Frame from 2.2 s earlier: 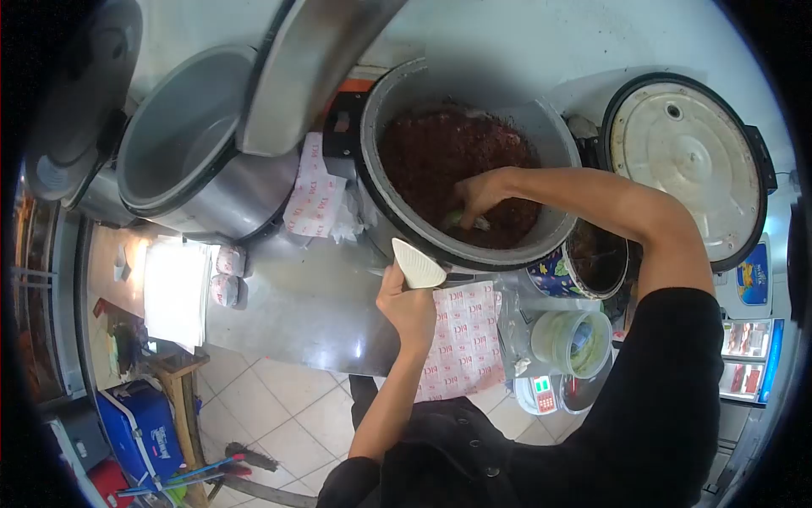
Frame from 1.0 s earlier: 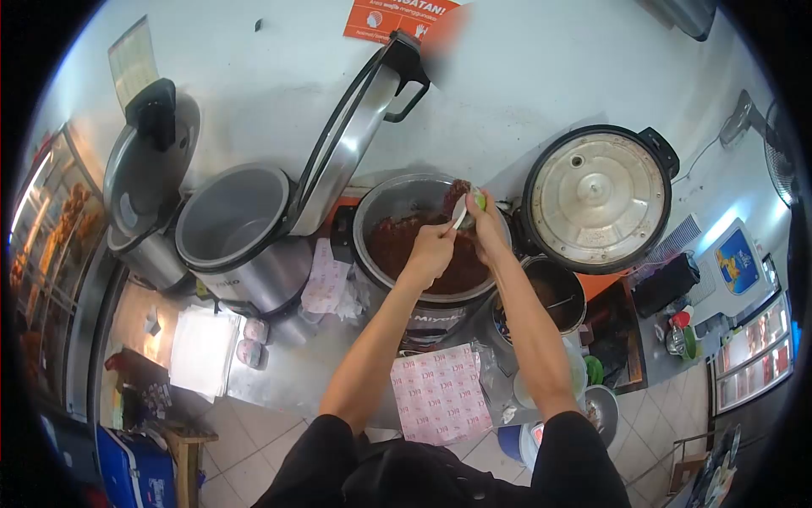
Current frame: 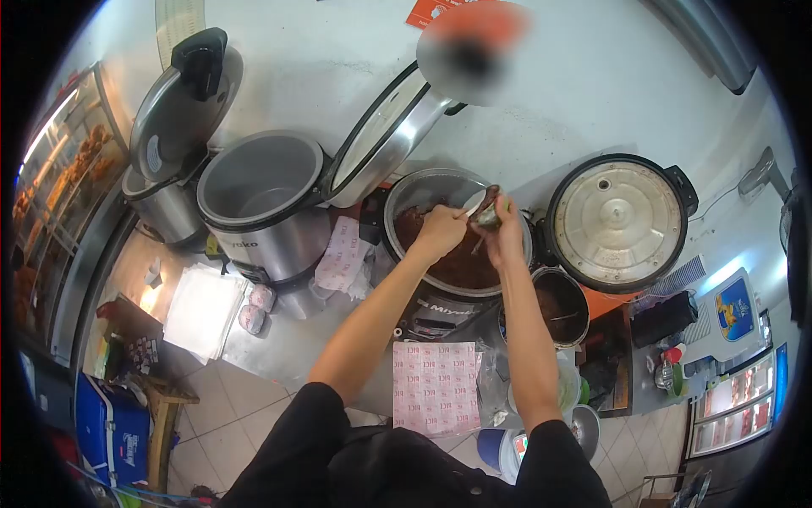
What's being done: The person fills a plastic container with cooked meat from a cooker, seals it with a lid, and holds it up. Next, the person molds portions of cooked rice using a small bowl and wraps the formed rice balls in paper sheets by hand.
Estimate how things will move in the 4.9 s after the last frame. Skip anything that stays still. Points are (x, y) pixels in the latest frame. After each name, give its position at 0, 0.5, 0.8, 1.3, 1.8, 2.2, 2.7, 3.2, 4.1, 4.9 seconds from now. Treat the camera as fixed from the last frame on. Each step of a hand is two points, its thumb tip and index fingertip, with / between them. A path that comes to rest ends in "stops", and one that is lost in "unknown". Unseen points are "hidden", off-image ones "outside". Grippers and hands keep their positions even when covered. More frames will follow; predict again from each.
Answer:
white rice paddle: (472, 206) (408, 208) (330, 322) (330, 336) stops
small green molding bowl: (488, 213) (509, 218) (486, 352) (438, 395) (438, 395) (485, 383) stops
molded red rice portion: (486, 203) (507, 207) (487, 343) (466, 365) (449, 382) (437, 394) stops
left hand: (466, 217)/(471, 213) (397, 235)/(396, 225) (329, 335)/(325, 330) (406, 435)/(416, 420) (409, 435)/(410, 430) (416, 425)/(416, 424) (406, 424)/(416, 418) (399, 396)/(403, 401) (404, 370)/(400, 370) (451, 385)/(447, 381)
right hand: (502, 198)/(496, 192) (531, 210)/(503, 203) (509, 343)/(485, 329) (423, 400)/(438, 381) (426, 401)/(441, 381) (480, 386)/(497, 370) (462, 428)/(460, 420) (472, 398)/(474, 393) (434, 425)/(444, 404) (434, 425)/(445, 403)

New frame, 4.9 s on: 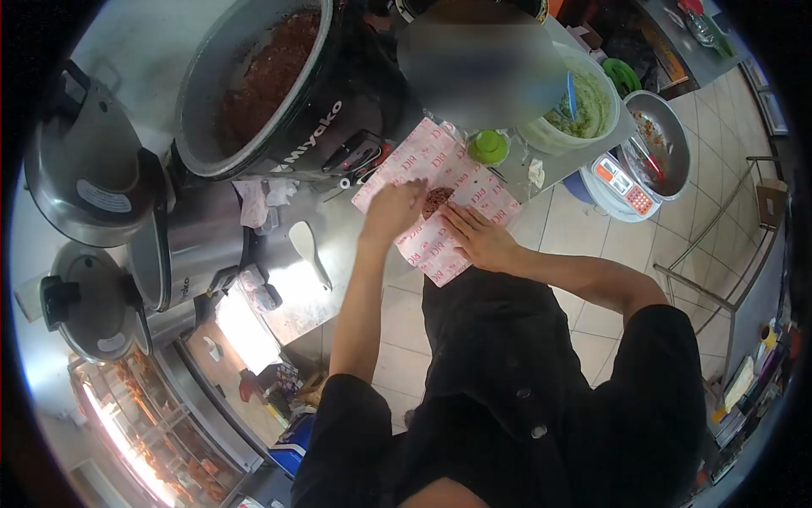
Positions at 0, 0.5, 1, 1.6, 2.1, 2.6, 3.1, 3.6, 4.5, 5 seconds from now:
white rice paddle: (307, 250) (307, 250) (307, 250) (307, 250) (307, 250) (307, 250) (307, 250) (307, 250) (305, 250) (248, 249)
small green molding bowl: (488, 146) (488, 146) (488, 146) (488, 146) (488, 146) (488, 146) (488, 146) (488, 146) (473, 134) (187, 71)
pink printed wrapping paper: (422, 185) (423, 193) (426, 190) (425, 195) (438, 210) (378, 254) (338, 328) (293, 333) (276, 324) (276, 324)
left hand: (425, 196)/(422, 193) (459, 229)/(452, 207) (432, 249)/(427, 228) (423, 230)/(418, 216) (424, 223)/(429, 213) (379, 260)/(380, 244) (315, 351)/(297, 344) (271, 345)/(267, 338) (312, 273)/(300, 275) (268, 213)/(251, 215)
right hand: (458, 250)/(445, 217) (478, 237)/(463, 216) (483, 205)/(469, 200) (465, 196)/(452, 183) (465, 211)/(451, 184) (387, 251)/(357, 234) (307, 311)/(311, 317) (271, 321)/(280, 310) (458, 153)/(474, 110) (189, 89)/(199, 56)

